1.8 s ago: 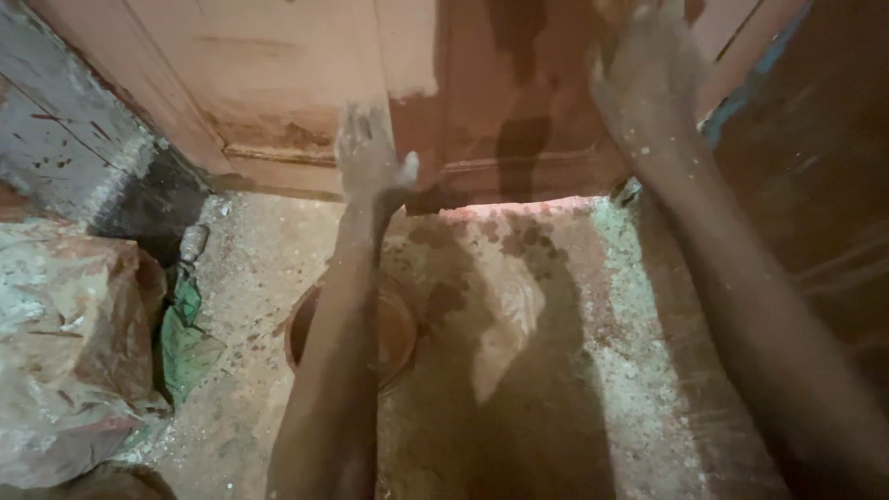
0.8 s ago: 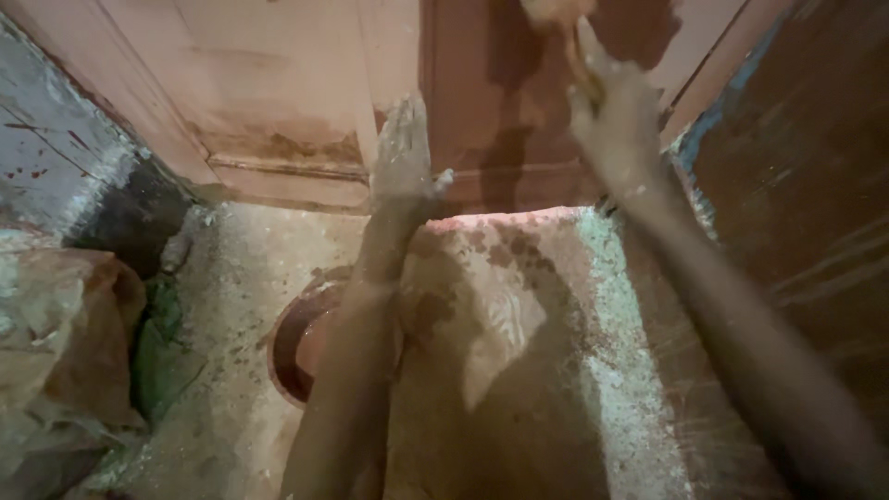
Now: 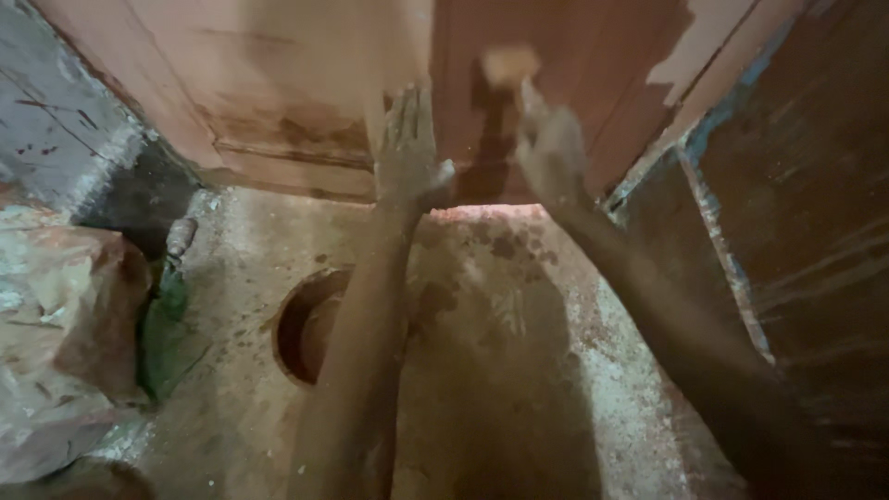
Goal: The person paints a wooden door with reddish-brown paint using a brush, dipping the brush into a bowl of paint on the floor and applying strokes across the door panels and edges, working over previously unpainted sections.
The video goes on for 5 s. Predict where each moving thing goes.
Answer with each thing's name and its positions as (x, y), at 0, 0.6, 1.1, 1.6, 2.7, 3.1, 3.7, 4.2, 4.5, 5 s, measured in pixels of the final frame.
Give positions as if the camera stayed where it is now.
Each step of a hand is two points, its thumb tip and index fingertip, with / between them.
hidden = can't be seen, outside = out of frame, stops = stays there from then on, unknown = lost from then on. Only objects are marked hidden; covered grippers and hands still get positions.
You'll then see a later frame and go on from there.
wide paintbrush with wooden handle: (517, 79) (483, 211) (428, 153) (408, 121) (439, 71) (436, 88) (454, 35) (486, 81) (517, 79) (357, 86)
left hand: (443, 162)/(418, 87) (409, 169)/(376, 98) (404, 173)/(367, 108) (392, 168)/(363, 105) (392, 173)/(362, 102) (392, 182)/(367, 116) (384, 149)/(340, 72) (388, 157)/(349, 82) (395, 155)/(356, 80) (354, 165)/(303, 88)
right hand: (528, 130)/(530, 82) (482, 226)/(486, 200) (443, 171)/(437, 158) (429, 159)/(422, 143) (457, 115)/(452, 104) (447, 115)/(446, 111) (521, 77)/(506, 52) (523, 109)/(512, 93) (540, 122)/(526, 105) (372, 148)/(364, 131)

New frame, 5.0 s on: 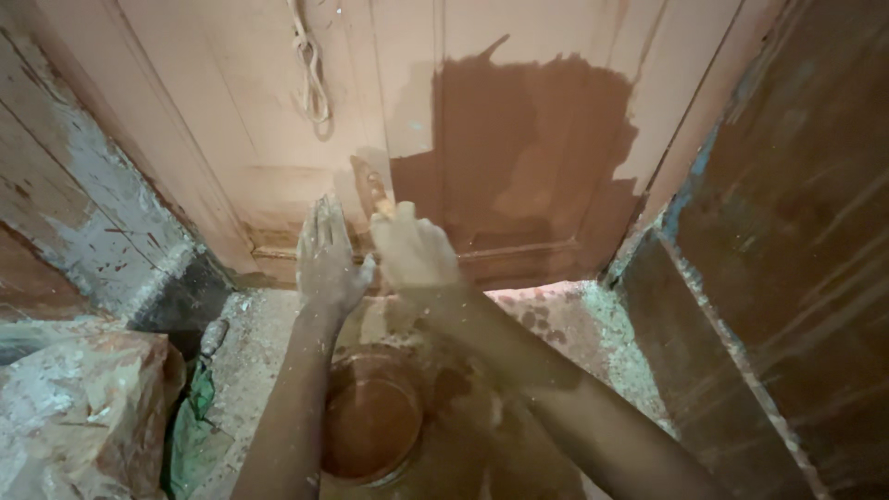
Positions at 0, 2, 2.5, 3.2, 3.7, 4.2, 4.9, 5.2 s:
wide paintbrush with wooden handle: (376, 193) (456, 208) (466, 192) (462, 227) (454, 206) (455, 200) (536, 202) (398, 255)
left hand: (373, 259)/(331, 198) (481, 228)/(490, 238) (481, 240)/(481, 242) (479, 252)/(483, 258) (456, 225)/(468, 232) (402, 244)/(371, 199) (428, 255)/(397, 203) (401, 277)/(367, 224)
right hand: (390, 243)/(383, 229) (521, 232)/(529, 223) unknown

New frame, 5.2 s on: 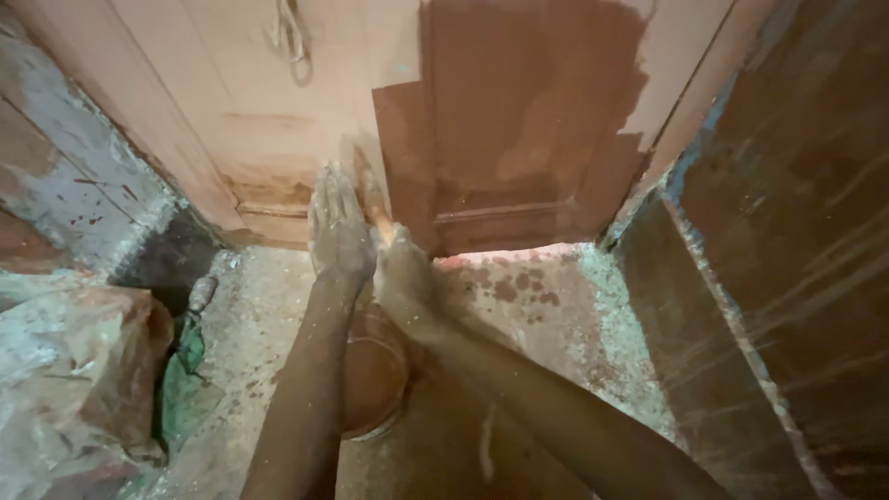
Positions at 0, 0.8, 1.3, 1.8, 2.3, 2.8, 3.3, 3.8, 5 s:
wide paintbrush with wooden handle: (372, 199) (574, 231) (381, 242) (640, 192) (396, 213) (566, 223) (457, 224) (464, 158) (494, 53)
left hand: (375, 223)/(337, 164) (417, 266)/(391, 218) (373, 265)/(341, 208) (404, 233)/(373, 179) (358, 241)/(323, 186) (413, 246)/(396, 213) (393, 255)/(343, 209) (396, 254)/(359, 203) (418, 210)/(395, 157)
right hand: (388, 241)/(395, 236) (562, 255)/(573, 216) (393, 256)/(398, 235) (630, 209)/(627, 210) (406, 248)/(412, 238) (557, 254)/(564, 236) (469, 238)/(475, 257) (493, 208)/(484, 222) (516, 121)/(517, 108)

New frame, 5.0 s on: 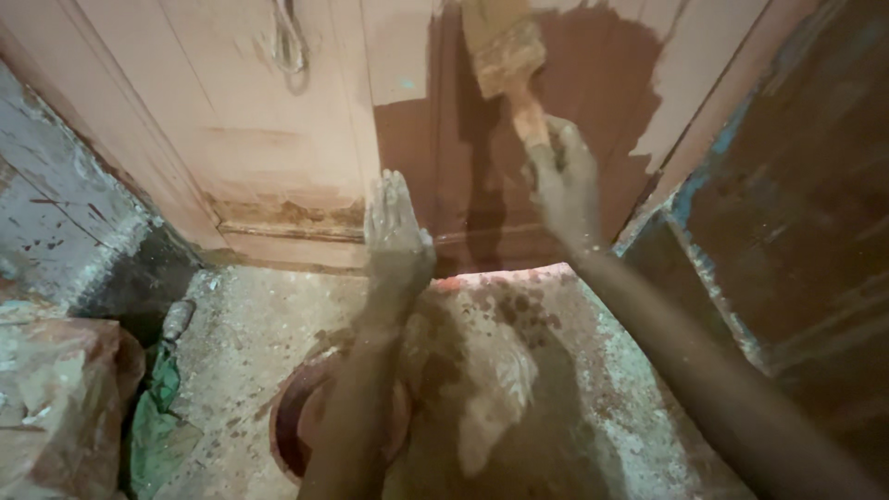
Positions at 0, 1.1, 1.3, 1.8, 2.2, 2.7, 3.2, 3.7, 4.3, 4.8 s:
wide paintbrush with wooden handle: (510, 67) (498, 106) (487, 179) (429, 279) (426, 155) (427, 307) (421, 178) (455, 147) (352, 176) (581, 168)
left hand: (419, 233)/(395, 176) (406, 266)/(385, 205) (414, 271)/(390, 212) (395, 276)/(376, 235) (392, 275)/(344, 223) (378, 276)/(342, 229) (384, 259)/(354, 206) (392, 225)/(351, 153) (337, 227)/(315, 148) (375, 237)/(342, 165)
right hand: (533, 142)/(533, 127) (508, 183)/(529, 140) (488, 237)/(507, 221) (427, 289)/(430, 307) (437, 196)/(430, 215) (426, 316)/(425, 334) (429, 218)/(433, 238) (477, 206)/(478, 174) (360, 208)/(371, 183) (558, 199)/(556, 196)

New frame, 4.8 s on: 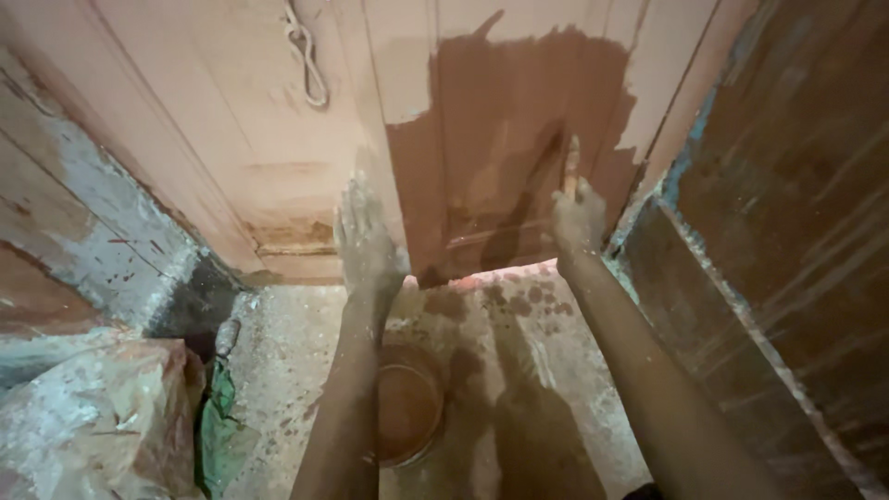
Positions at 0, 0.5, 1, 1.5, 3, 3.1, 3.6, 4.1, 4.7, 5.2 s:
wide paintbrush with wooden handle: (571, 164) (390, 217) (548, 183) (457, 232) (468, 242) (514, 238) (491, 282) (469, 269) (488, 256) (494, 212)
left hand: (398, 242)/(365, 183) (341, 297)/(299, 231) (408, 282)/(372, 223) (380, 303)/(360, 257) (412, 291)/(384, 252) (421, 278)/(398, 246) (413, 319)/(383, 273) (426, 309)/(410, 264) (425, 278)/(399, 237) (430, 280)/(396, 222)
right hand: (553, 193)/(552, 191) (406, 242)/(411, 227) (563, 224)/(574, 217) (460, 272)/(462, 259) (482, 290)/(467, 288) (540, 275)/(529, 272) (486, 289)/(488, 289) (481, 309)/(474, 284) (483, 280)/(483, 272) (512, 257)/(512, 242)

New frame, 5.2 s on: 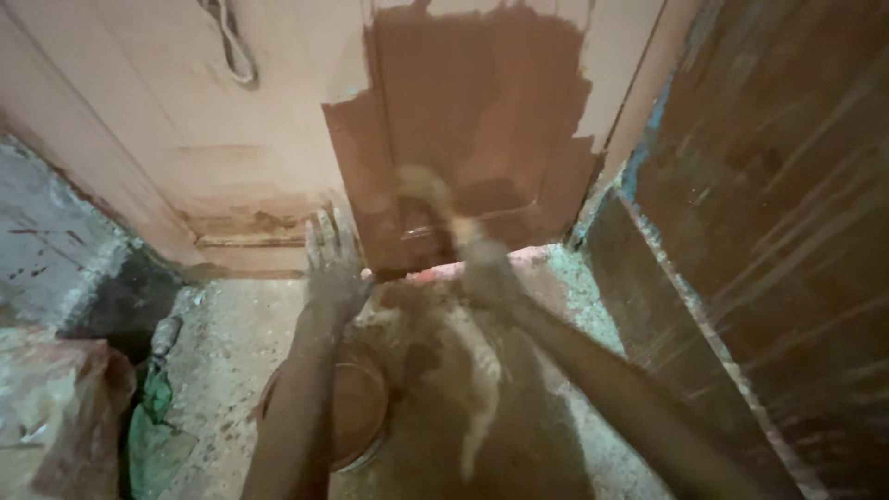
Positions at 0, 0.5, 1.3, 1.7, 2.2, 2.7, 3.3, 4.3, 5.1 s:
wide paintbrush with wooden handle: (442, 203) (523, 198) (559, 216) (557, 208) (609, 113) (542, 278) (589, 148) (362, 262) (389, 239)
left hand: (375, 274)/(334, 212) (385, 273)/(349, 208) (449, 272)/(441, 222) (514, 264)/(510, 206) (490, 279)/(480, 222) (460, 279)/(452, 226) (436, 276)/(422, 236) (335, 306)/(315, 252) (337, 287)/(294, 225)
right hand: (461, 251)/(462, 234) (508, 239)/(515, 225) (558, 244)/(561, 238) (566, 219)/(573, 230) (592, 176)/(614, 152) (551, 278)/(554, 268) (579, 213)/(598, 183) (397, 290)/(391, 273) (388, 265)/(385, 261)

